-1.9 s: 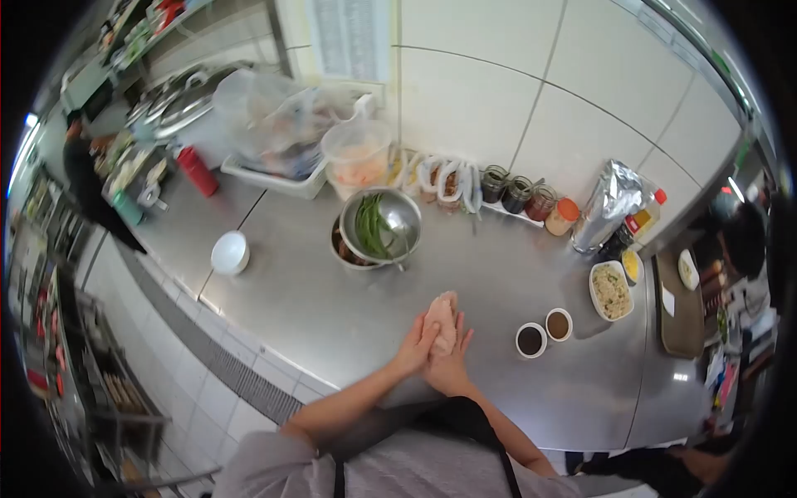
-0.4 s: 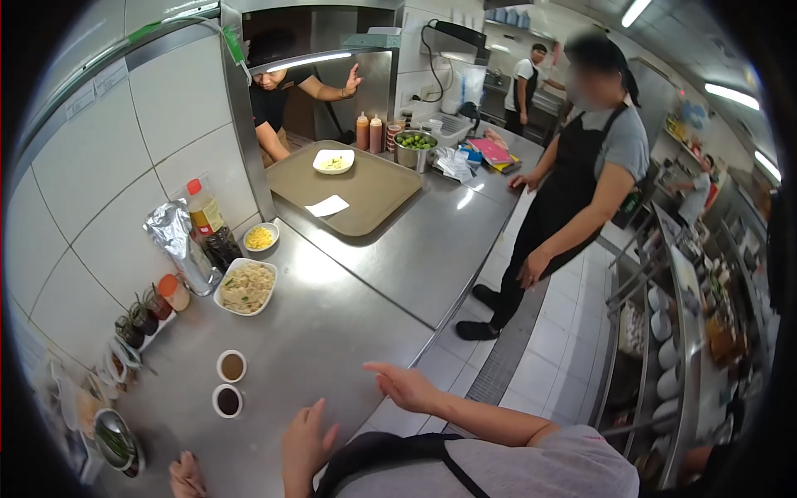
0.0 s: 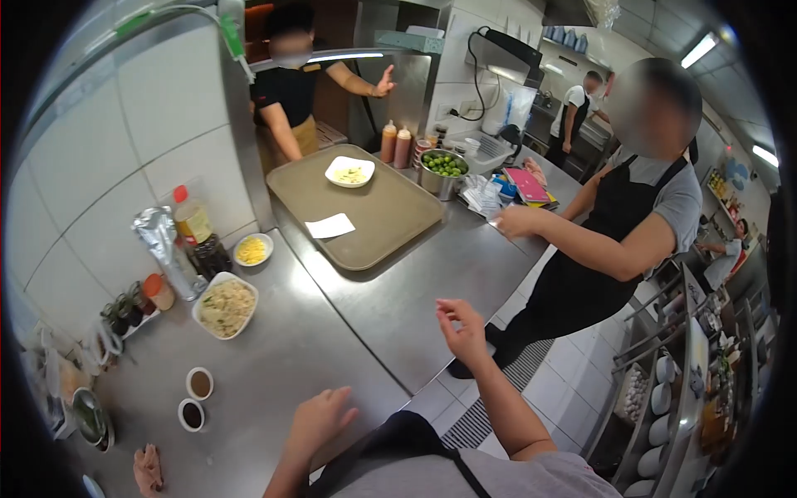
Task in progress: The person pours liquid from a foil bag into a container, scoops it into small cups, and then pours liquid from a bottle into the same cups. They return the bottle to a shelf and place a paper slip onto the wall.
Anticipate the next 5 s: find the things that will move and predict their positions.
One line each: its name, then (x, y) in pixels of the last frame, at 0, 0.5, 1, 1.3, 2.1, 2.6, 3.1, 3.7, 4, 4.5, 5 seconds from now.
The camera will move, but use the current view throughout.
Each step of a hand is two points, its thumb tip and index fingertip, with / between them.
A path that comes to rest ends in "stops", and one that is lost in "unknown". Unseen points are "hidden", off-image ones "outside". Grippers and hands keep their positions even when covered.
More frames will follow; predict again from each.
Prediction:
small white sauce cup: hidden hidden hidden hidden (471, 137) (344, 324) (206, 471) (164, 478) stops
steel bowl of green beans: (88, 415) (88, 415) (88, 415) (88, 415) (88, 415) (88, 415) (88, 415) (88, 415) (90, 415) (76, 429) (76, 429)
left hand: (355, 412)/(347, 393) (368, 309)/(362, 317) (368, 311)/(362, 320) (368, 317)/(363, 322) (365, 316)/(362, 322) (386, 366)/(379, 372) outside outside (98, 446)/(103, 447) (91, 436)/(94, 437) (99, 467)/(101, 467)
right hand: (440, 315)/(439, 304) (421, 172)/(418, 172) (395, 178)/(392, 178) (472, 138)/(472, 137) (479, 134)/(475, 129) (361, 318)/(350, 311) (223, 481)/(203, 479) (98, 419)/(95, 406) (97, 426)/(90, 405) (75, 364)/(76, 353) (81, 359)/(81, 352)

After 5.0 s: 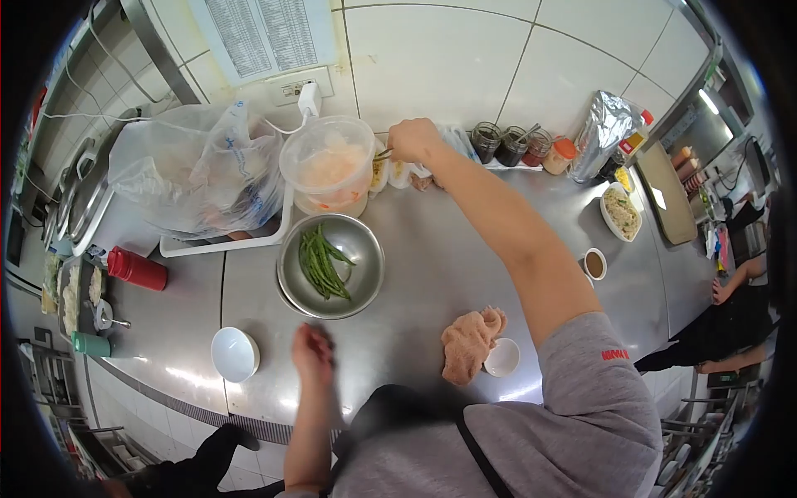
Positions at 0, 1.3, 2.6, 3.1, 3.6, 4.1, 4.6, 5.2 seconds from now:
small white sauce cup: (501, 357) (450, 252) (437, 246) stops
translucent plastic bag: (197, 168) (197, 168) (197, 168) (197, 168) (175, 179) (166, 144) (186, 128) (168, 137)
metal tongs: (382, 154) (437, 154) (392, 160) (394, 146) stops
left hand: (313, 324)/(317, 324) (439, 254)/(436, 254) (442, 281)/(440, 275) (442, 326)/(440, 317) (169, 264)/(154, 245) (145, 211)/(133, 190) (171, 186)/(165, 173) (157, 199)/(150, 181)
right hand: (398, 157)/(399, 148) (456, 167)/(450, 158) (384, 161)/(379, 141) (361, 96)/(359, 86) (179, 207)/(170, 192) (137, 124)/(143, 112) (207, 172)/(220, 164) (196, 152)/(205, 148)

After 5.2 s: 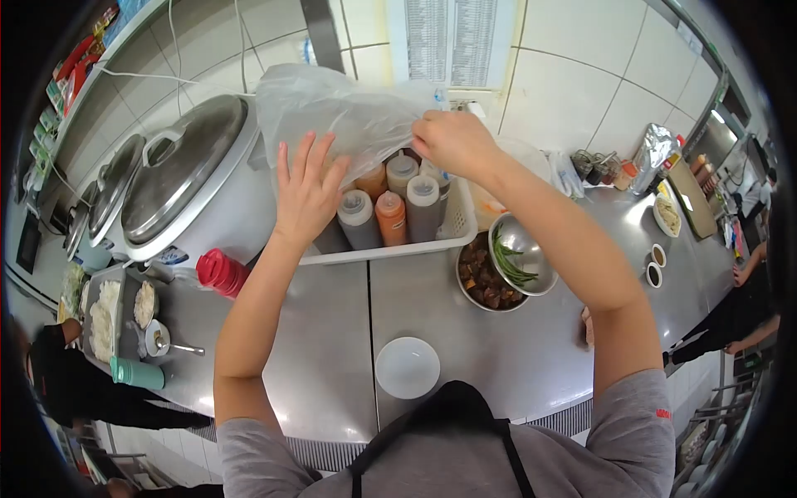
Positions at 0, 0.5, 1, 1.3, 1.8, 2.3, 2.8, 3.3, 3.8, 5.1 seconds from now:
small white sauce cup: (568, 248) (568, 248) (568, 248) (568, 248) (568, 248) (568, 248) (568, 248) (568, 248) (568, 248) (667, 275)
plastic soy sauce bottle with red flip cap: (675, 161) (675, 161) (675, 161) (675, 161) (675, 161) (681, 160) (740, 228) (727, 312) (723, 313) (704, 282)
translucent plastic bag: (349, 118) (366, 153) (370, 172) (391, 170) stops
left hand: (334, 187)/(344, 160) (323, 248)/(324, 243) (305, 245)/(309, 241) (317, 248)/(308, 253) (418, 347)/(402, 342) (562, 321)/(551, 318) (728, 237)/(735, 221) (732, 307)/(733, 295) (735, 286)/(735, 284) (667, 289)/(665, 259)
right hand: (418, 140)/(427, 139) (440, 220)/(445, 216) (479, 250)/(474, 237) (603, 230)/(600, 220) (672, 176)/(683, 170) (670, 159)/(679, 159) (726, 232)/(731, 212) (694, 318)/(711, 304) (689, 335)/(697, 302) (690, 299)/(697, 265)

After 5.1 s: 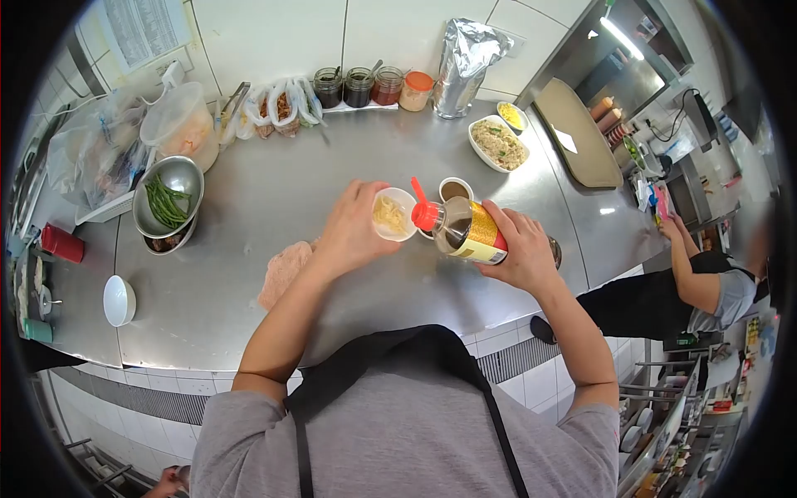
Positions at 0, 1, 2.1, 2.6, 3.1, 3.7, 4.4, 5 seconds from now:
small white sauce cup: (392, 214) (394, 219) (400, 220) (376, 213) (367, 213) stops
plastic soy sauce bottle with red flip cap: (479, 233) (480, 224) (481, 225) (520, 247) (524, 254) (573, 84) (506, 75) (478, 75)
left hand: (394, 238)/(384, 188) (397, 244)/(385, 195) (403, 247)/(392, 197) (382, 236)/(369, 193) (371, 242)/(346, 187) (325, 246)/(297, 199) (252, 267)/(217, 241) (167, 337)/(139, 317)
right hand: (484, 263)/(487, 202) (489, 255)/(477, 194) (487, 259)/(489, 193) (498, 261)/(542, 228) (560, 240)/(589, 221) (602, 52)/(613, 45) (522, 46)/(530, 33) outside

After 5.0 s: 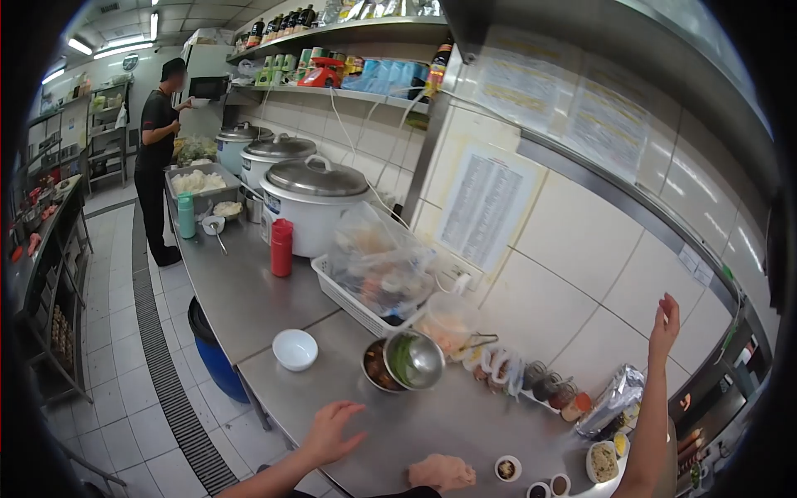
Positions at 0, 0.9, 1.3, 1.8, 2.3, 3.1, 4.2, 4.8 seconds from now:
dark glass bottle with yellow label: (437, 70) (437, 70) (437, 77) (443, 70) (431, 70) (467, 75) (451, 66) (448, 64)
left hand: (363, 433)/(362, 406) (294, 296)/(291, 297) (299, 299)/(297, 300) stops
right hand: (661, 308)/(666, 294) (417, 62)/(434, 64) (424, 70)/(434, 73) (427, 81)/(432, 81) (414, 80)/(420, 82) (444, 83)/(473, 71) (430, 72)/(448, 64) (424, 71)/(441, 56)

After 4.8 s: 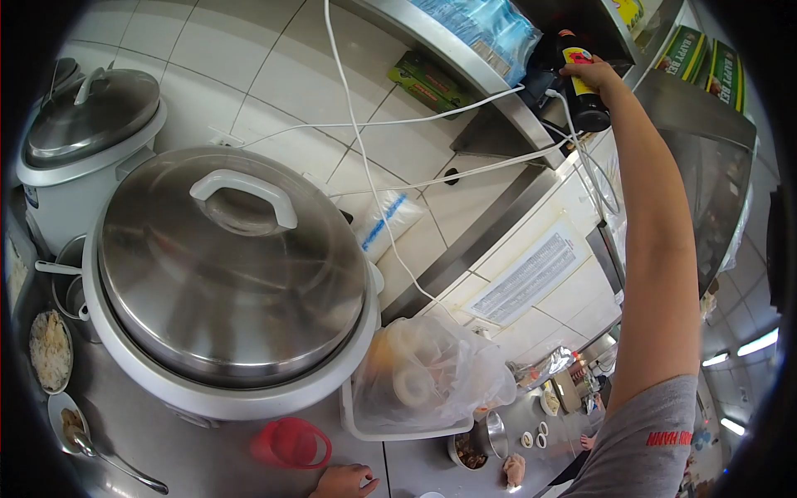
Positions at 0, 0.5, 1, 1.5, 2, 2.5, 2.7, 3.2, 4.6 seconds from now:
dark glass bottle with yellow label: (580, 82) (647, 117) (694, 354) outside outside outside outside outside outside
left hand: (379, 482)/(367, 479) (377, 483)/(367, 480) (372, 474)/(362, 472) outside outside outside outside outside outside
right hand: (558, 70)/(579, 61) (623, 121)/(625, 98) (651, 392)/(681, 334) outside outside outside outside outside outside

